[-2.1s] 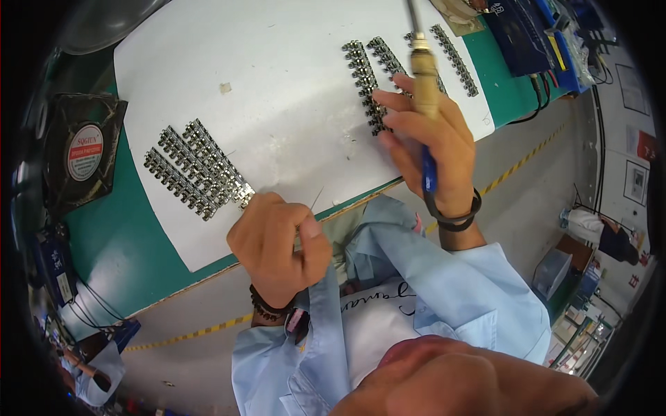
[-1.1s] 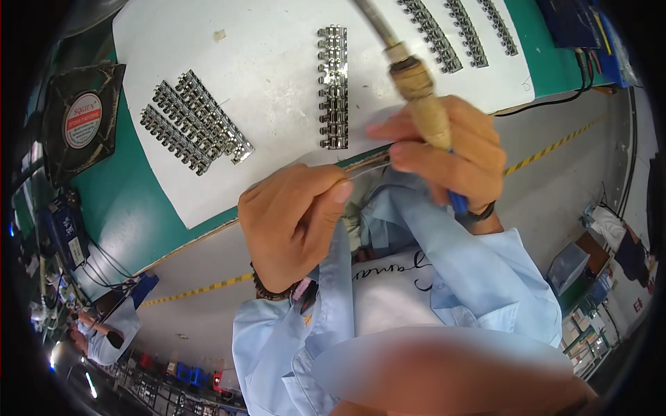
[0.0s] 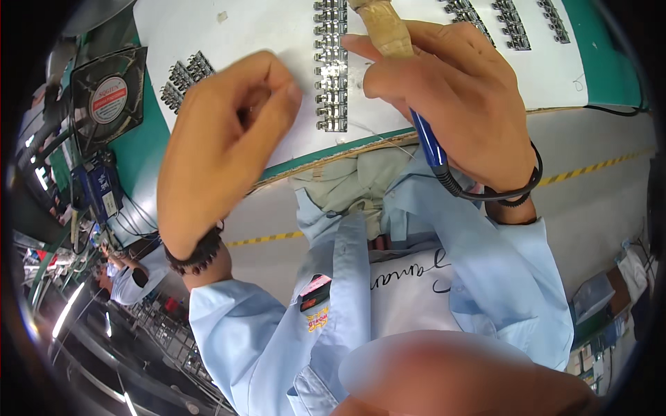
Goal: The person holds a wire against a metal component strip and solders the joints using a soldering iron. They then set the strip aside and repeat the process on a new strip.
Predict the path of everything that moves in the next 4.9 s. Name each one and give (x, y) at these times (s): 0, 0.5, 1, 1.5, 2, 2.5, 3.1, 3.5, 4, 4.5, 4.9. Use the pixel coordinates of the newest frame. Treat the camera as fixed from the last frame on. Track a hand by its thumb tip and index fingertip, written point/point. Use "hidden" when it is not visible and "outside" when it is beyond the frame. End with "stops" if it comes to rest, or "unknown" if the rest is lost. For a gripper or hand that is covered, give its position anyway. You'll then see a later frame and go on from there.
thin solder wire: (359, 123) (346, 94) (344, 88) (342, 102) (343, 101) (346, 97) (345, 115) (346, 120) (346, 123) (343, 134) (348, 135)
left hand: (284, 96)/(271, 115) (313, 45)/(298, 63) (316, 49)/(303, 64) (317, 66)/(298, 82) (313, 66)/(289, 81) (314, 63)/(293, 79) (311, 86)/(294, 99) (313, 92)/(290, 103) (314, 93)/(293, 103) (312, 113)/(294, 122) (315, 107)/(294, 116)
right hand: (393, 100)/(386, 82) (391, 101)/(383, 84) (390, 99)/(383, 85) (386, 108)/(381, 92) stops

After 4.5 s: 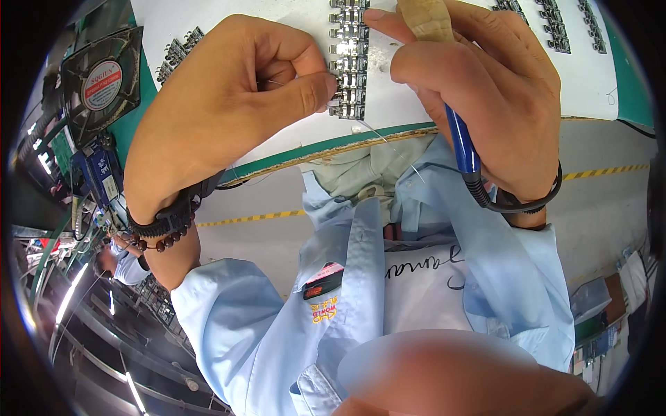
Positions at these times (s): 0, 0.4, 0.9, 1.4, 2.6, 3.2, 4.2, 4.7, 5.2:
soldering iron with blue handle: (429, 22) (433, 24) (424, 18) (427, 21) (427, 13) (438, 12) (381, 76) hidden outside
thin solder wire: (363, 123) (369, 125) (357, 135) (358, 132) (346, 146) (315, 156) (360, 154) (302, 115) (330, 97)
metal component strip: (350, 51) (351, 53) (347, 50) (349, 52) (349, 48) (353, 51) (328, 34) stops
left hand: (329, 98)/(307, 106) (331, 90)/(307, 101) (322, 108)/(296, 123) (325, 108)/(297, 119) (314, 152)/(295, 152) (303, 161)/(284, 169) (341, 161)/(324, 161) (298, 150)/(283, 155) (322, 128)/(306, 130)
right hand: (410, 97)/(405, 72) (412, 93)/(408, 67) (408, 92)/(404, 66) (409, 90)/(405, 64) (407, 87)/(398, 61) (401, 84)/(393, 53) (401, 140)/(379, 131) (523, 16)/outside (470, 92)/outside

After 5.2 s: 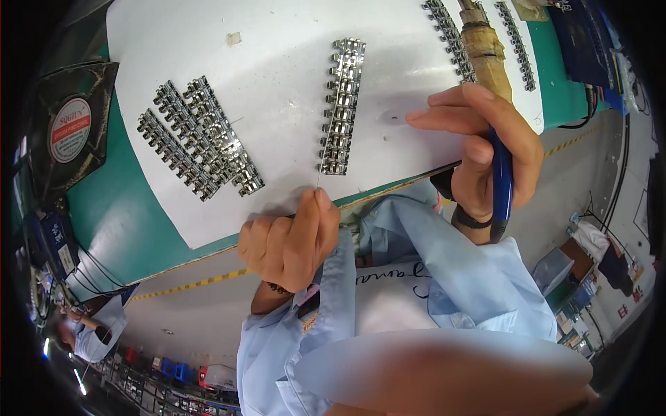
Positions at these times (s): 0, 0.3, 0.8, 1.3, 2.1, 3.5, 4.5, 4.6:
soldering iron with blue handle: (489, 68) (466, 79) (486, 79) (409, 59) (491, 34) (516, 86) (349, 151) (365, 150)
thin solder wire: (322, 158) (325, 154) (321, 143) (323, 148) (322, 145) (341, 158) (349, 210) (346, 214)
left hand: (314, 187)/(304, 191) (316, 183)/(312, 186) (307, 182)/(313, 195) (308, 181)/(314, 195) (307, 179)/(310, 193) (302, 222)/(294, 236) (335, 209)/(331, 221) (330, 219)/(326, 231)
right hand: (467, 160)/(470, 85) (471, 172)/(463, 85) (483, 164)/(471, 83) (384, 109)/(380, 111) (433, 82)/(452, 64) (518, 164)/(533, 151) (391, 192)/(387, 178) (397, 198)/(392, 187)

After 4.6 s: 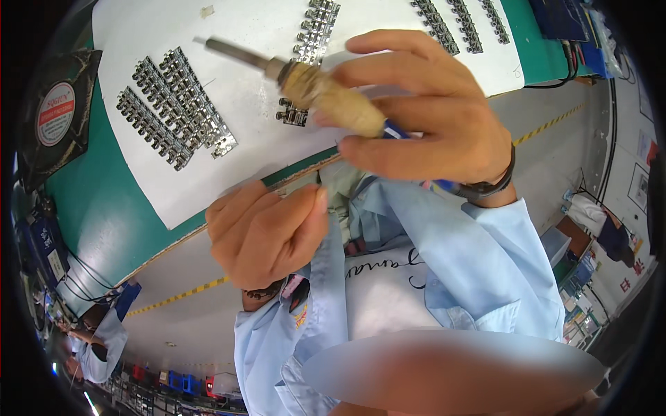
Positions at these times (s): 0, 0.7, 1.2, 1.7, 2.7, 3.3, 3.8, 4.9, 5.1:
soldering iron with blue handle: (335, 102) (465, 32) (336, 82) (432, 35) (469, 23) (469, 19) (467, 16) (451, 44) (445, 41)
thin solder wire: (322, 173) (313, 157) (337, 159) (359, 136) (284, 128) (278, 125) (291, 117) stops
left hand: (307, 183)/(301, 194) (266, 206)/(251, 218) (312, 166)/(306, 179) (284, 196)/(269, 207) (273, 155)/(267, 167) (270, 147)/(270, 160) (275, 150)/(275, 160) stops
right hand: (375, 152)/(367, 135) (437, 92)/(440, 73) (365, 103)/(359, 86) (426, 79)/(414, 63) (522, 103)/(499, 22) (526, 95)/(500, 18) (523, 91)/(498, 18) (492, 79)/(485, 26) (485, 77)/(481, 27)

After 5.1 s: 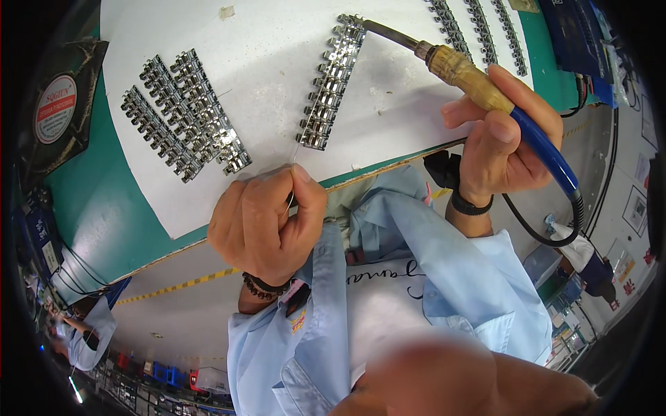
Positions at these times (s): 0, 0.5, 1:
soldering iron with blue handle: (470, 80) (465, 77) (484, 74)
right hand: (505, 125)/(506, 67) (497, 120)/(501, 63) (531, 117)/(507, 55)

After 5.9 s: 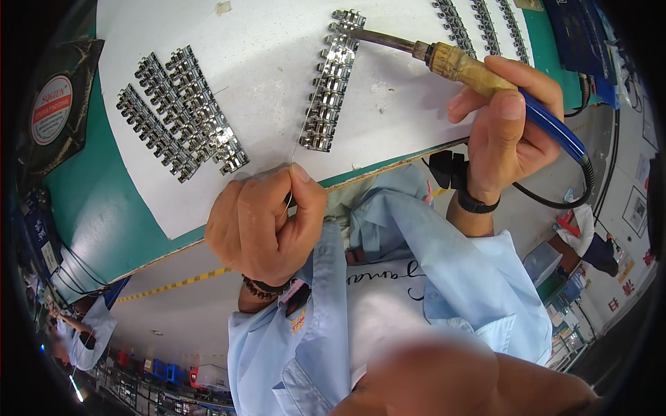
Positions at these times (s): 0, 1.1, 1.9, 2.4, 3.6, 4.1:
soldering iron with blue handle: (472, 74) (472, 75) (505, 98) (513, 73) (483, 60) (488, 48)
thin solder wire: (300, 137) (302, 141) (305, 119) (218, 74) (371, 128) (433, 137)
left hand: (284, 165)/(286, 184) (286, 168)/(287, 184) (282, 180)/(272, 194) (212, 144)/(206, 162) (328, 148)/(315, 152) (371, 169)/(355, 164)
right hand: (515, 104)/(497, 55) (516, 108)/(494, 53) (544, 138)/(528, 72) (547, 129)/(537, 77) (502, 97)/(503, 75) (506, 80)/(506, 54)

